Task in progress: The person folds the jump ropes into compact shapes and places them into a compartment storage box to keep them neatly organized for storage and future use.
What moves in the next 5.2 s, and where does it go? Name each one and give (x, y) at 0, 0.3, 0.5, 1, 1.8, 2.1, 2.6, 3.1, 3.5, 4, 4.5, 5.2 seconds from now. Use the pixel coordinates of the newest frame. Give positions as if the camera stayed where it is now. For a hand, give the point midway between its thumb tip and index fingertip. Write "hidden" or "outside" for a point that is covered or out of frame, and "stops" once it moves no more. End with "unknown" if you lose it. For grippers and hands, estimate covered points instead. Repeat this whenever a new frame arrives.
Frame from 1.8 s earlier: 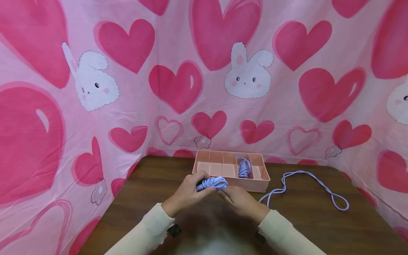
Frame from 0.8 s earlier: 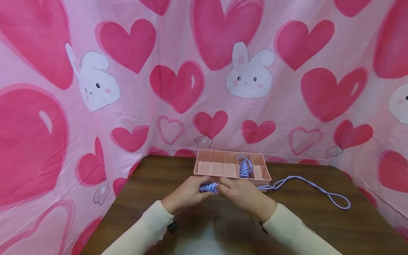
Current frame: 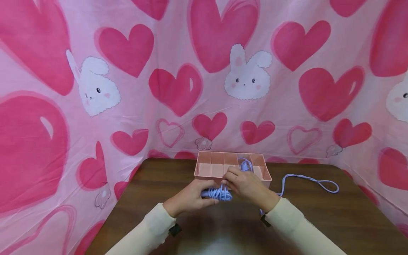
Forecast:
light blue jump rope: (219, 194) (214, 192) (214, 188) (211, 181) (216, 183) (216, 184) (217, 184) (222, 198) (224, 196) (226, 197) (215, 178) (212, 173)
left hand: (219, 199) (216, 197) (214, 193) (212, 185) (213, 187) (213, 189) (211, 191) (218, 198) (216, 203) (219, 204) (210, 190) (204, 179)
right hand: (223, 185) (220, 185) (219, 186) (214, 194) (220, 211) (219, 213) (214, 203) (213, 193) (217, 188) (217, 190) unknown

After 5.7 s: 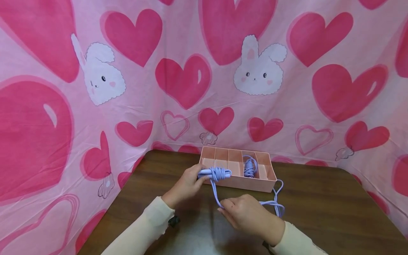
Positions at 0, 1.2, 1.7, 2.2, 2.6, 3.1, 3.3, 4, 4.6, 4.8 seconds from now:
light blue jump rope: (217, 174) (236, 195) (237, 190) (231, 178) (227, 172) (220, 167) (221, 173) (230, 187) (236, 200) (237, 201)
left hand: (209, 177) (226, 199) (227, 194) (223, 183) (218, 177) (210, 169) (211, 175) (224, 188) (225, 199) (225, 201)
right hand: (220, 213) (231, 173) (228, 170) unknown

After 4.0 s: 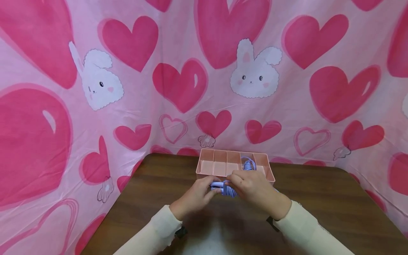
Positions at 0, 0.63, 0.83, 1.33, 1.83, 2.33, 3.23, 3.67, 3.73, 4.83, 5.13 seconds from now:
light blue jump rope: (227, 189) (234, 202) (235, 203) (234, 198) (229, 187) (228, 174) (223, 181) (228, 196) (227, 199) (215, 170) (214, 171)
left hand: (222, 190) (223, 201) (222, 203) (221, 198) (217, 188) (217, 178) (220, 182) (217, 195) (215, 195) (203, 173) (203, 173)
right hand: (227, 185) (227, 184) (229, 180) (225, 181) (221, 190) (218, 203) (228, 181) (232, 179) (233, 179) (215, 204) (211, 214)

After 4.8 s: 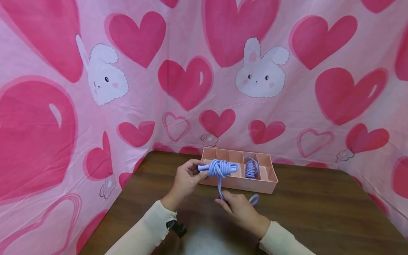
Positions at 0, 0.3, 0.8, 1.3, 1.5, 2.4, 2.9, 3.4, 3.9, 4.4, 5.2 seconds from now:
light blue jump rope: (219, 169) (219, 170) (222, 178) (228, 190) (229, 191) (227, 179) (224, 175) (215, 174) (220, 185) (229, 195) (220, 174)
left hand: (207, 171) (207, 172) (212, 179) (217, 191) (217, 191) (215, 180) (210, 175) (205, 175) (211, 186) (216, 194) (208, 176)
right hand: (219, 203) (215, 214) (224, 191) (234, 178) (237, 178) (228, 188) (221, 200) (222, 198) (230, 187) (238, 175) (228, 176)

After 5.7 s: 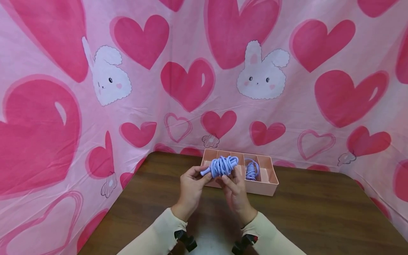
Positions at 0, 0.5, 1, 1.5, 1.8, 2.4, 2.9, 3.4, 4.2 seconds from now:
light blue jump rope: (221, 166) (224, 165) (230, 162) (241, 160) (244, 163) (252, 163) (262, 159) (269, 161) (268, 168)
left hand: (210, 172) (216, 174) (223, 176) (213, 175) (204, 172) (199, 167) (203, 169) stops
right hand: (225, 167) (229, 164) (236, 158) (248, 156) (250, 159) (257, 159) (269, 155) (275, 155) (271, 161)

